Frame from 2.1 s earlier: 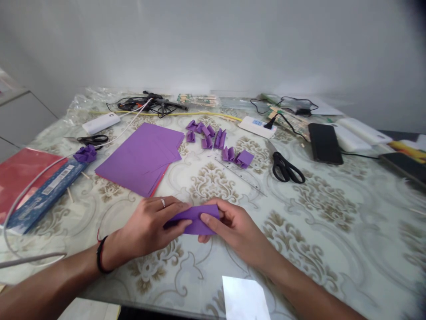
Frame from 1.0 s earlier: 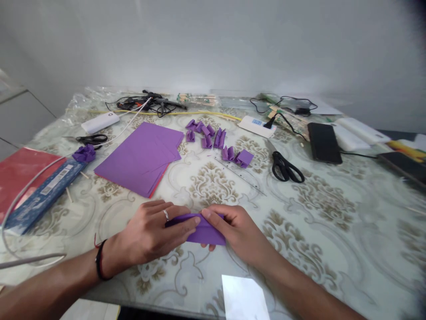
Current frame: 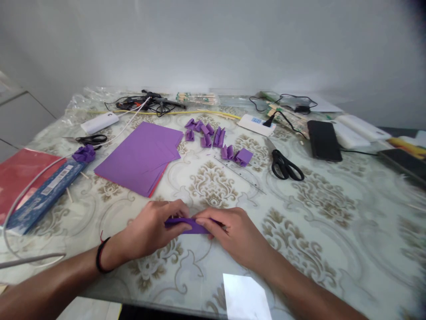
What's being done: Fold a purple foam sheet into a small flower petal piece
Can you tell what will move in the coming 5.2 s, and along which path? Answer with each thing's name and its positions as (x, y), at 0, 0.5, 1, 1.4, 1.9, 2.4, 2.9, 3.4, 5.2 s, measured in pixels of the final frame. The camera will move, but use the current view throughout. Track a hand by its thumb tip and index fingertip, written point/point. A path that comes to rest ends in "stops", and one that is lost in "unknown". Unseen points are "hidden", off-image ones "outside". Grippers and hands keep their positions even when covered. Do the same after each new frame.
folded purple sheet strip: (194, 227) (192, 229) (192, 227) (190, 214) (189, 204) (180, 215) (184, 236) (181, 240) (203, 211)
left hand: (189, 222)/(189, 221) (188, 225)/(183, 234) (183, 222)/(179, 230) (178, 208)/(177, 210) (173, 192)/(169, 184) (180, 203)/(178, 207) (191, 221)/(189, 233) (182, 208)/(178, 219) (203, 227)/(195, 231)
right hand: (196, 217)/(192, 228) (192, 225)/(184, 227) (197, 222)/(191, 225) (204, 213)/(199, 213) (210, 204)/(204, 198) (187, 233)/(190, 235) (186, 239)/(201, 253) (183, 243)/(208, 254) (206, 208)/(221, 242)

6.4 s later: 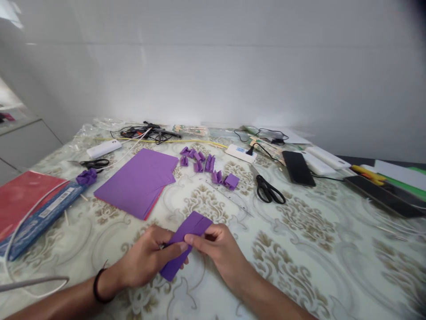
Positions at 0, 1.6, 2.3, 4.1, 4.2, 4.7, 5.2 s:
folded purple sheet strip: (184, 244) (198, 237) (185, 238) (186, 264) (189, 266) (189, 259) (188, 254)
left hand: (188, 243)/(172, 267) (191, 253)/(171, 274) unknown
right hand: (185, 232)/(195, 248) (209, 218)/(219, 230) (185, 238)/(201, 254) (188, 245)/(204, 261) (188, 246)/(204, 260) (190, 246)/(196, 255) (195, 245)/(201, 255)

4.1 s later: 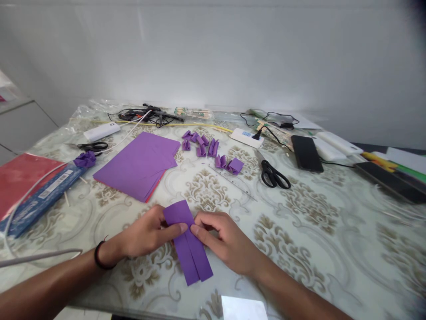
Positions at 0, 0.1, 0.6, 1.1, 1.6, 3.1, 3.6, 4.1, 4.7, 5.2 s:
folded purple sheet strip: (188, 243) (190, 245) (190, 238) (190, 234) (182, 195) (193, 216) (191, 220) (191, 216) (192, 224) (191, 226)
right hand: (190, 225)/(206, 240) (190, 226)/(205, 240) (192, 227)/(197, 235) (196, 226)/(202, 235) (221, 187)/(220, 189) (193, 217)/(195, 215) (206, 202)/(211, 208) (219, 192)/(216, 193) (191, 224)/(197, 228) (194, 225)/(207, 233)

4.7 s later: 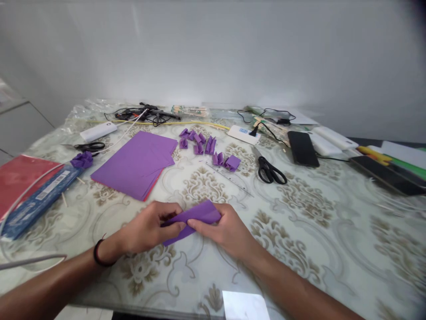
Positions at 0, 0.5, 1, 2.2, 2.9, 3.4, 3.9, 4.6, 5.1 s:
folded purple sheet strip: (190, 221) (189, 223) (197, 210) (196, 217) (187, 210) (182, 207) (185, 213) (183, 225) (183, 226)
left hand: (187, 224)/(178, 233) (177, 226)/(169, 228) (174, 219)/(161, 218) (186, 221)/(179, 229) (178, 213)/(167, 221) (173, 198)/(162, 213) (183, 218)/(185, 204) (180, 213)/(181, 216) (180, 213)/(181, 203)
right hand: (189, 221)/(195, 225) (191, 222)/(204, 230) (202, 209)/(215, 216) (189, 221)/(191, 224) (219, 193)/(221, 201) (204, 211)/(196, 198) (196, 221)/(190, 217) (191, 241)/(185, 225) (191, 242)/(185, 226)

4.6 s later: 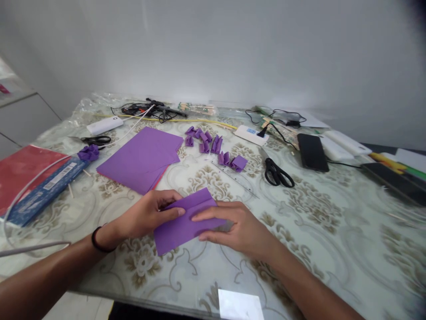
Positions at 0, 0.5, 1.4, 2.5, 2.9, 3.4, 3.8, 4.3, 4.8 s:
folded purple sheet strip: (188, 222) (189, 223) (195, 222) (196, 199) (194, 194) (196, 199) (196, 202) (197, 206) (196, 197)
left hand: (186, 210)/(186, 213) (186, 210)/(186, 200) (183, 214)/(189, 213) (180, 202)/(189, 191) (186, 218)/(193, 190) (181, 196)/(185, 197) (183, 212)/(187, 186) (186, 223)/(190, 202) (182, 204)/(178, 206)
right hand: (196, 238)/(190, 222) (197, 239)/(191, 222) (211, 201)/(207, 200) (211, 217)/(206, 202) (213, 204)/(209, 204) (209, 203)/(210, 215) (208, 211)/(203, 212) (207, 210)/(203, 210) (207, 209)/(204, 204)

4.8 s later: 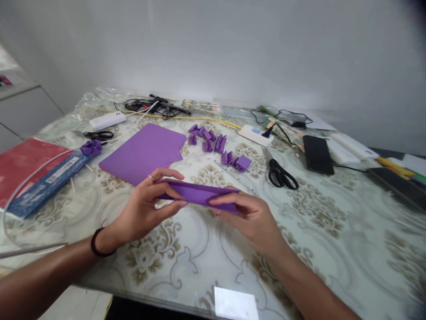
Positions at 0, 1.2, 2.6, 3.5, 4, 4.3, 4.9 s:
folded purple sheet strip: (200, 196) (194, 211) (191, 212) (191, 222) (193, 227) (193, 233) (192, 237)
left hand: (185, 202)/(182, 204) (198, 218)/(201, 222) (198, 212)/(195, 223) (200, 218)/(198, 230) (202, 220)/(200, 234) (203, 228)/(200, 239) (201, 230)/(195, 241)
right hand: (210, 208)/(208, 203) (201, 205)/(200, 202) (199, 208)/(204, 220) (198, 209)/(205, 224) (202, 206)/(211, 225) (205, 205)/(216, 225) (208, 199)/(216, 223)

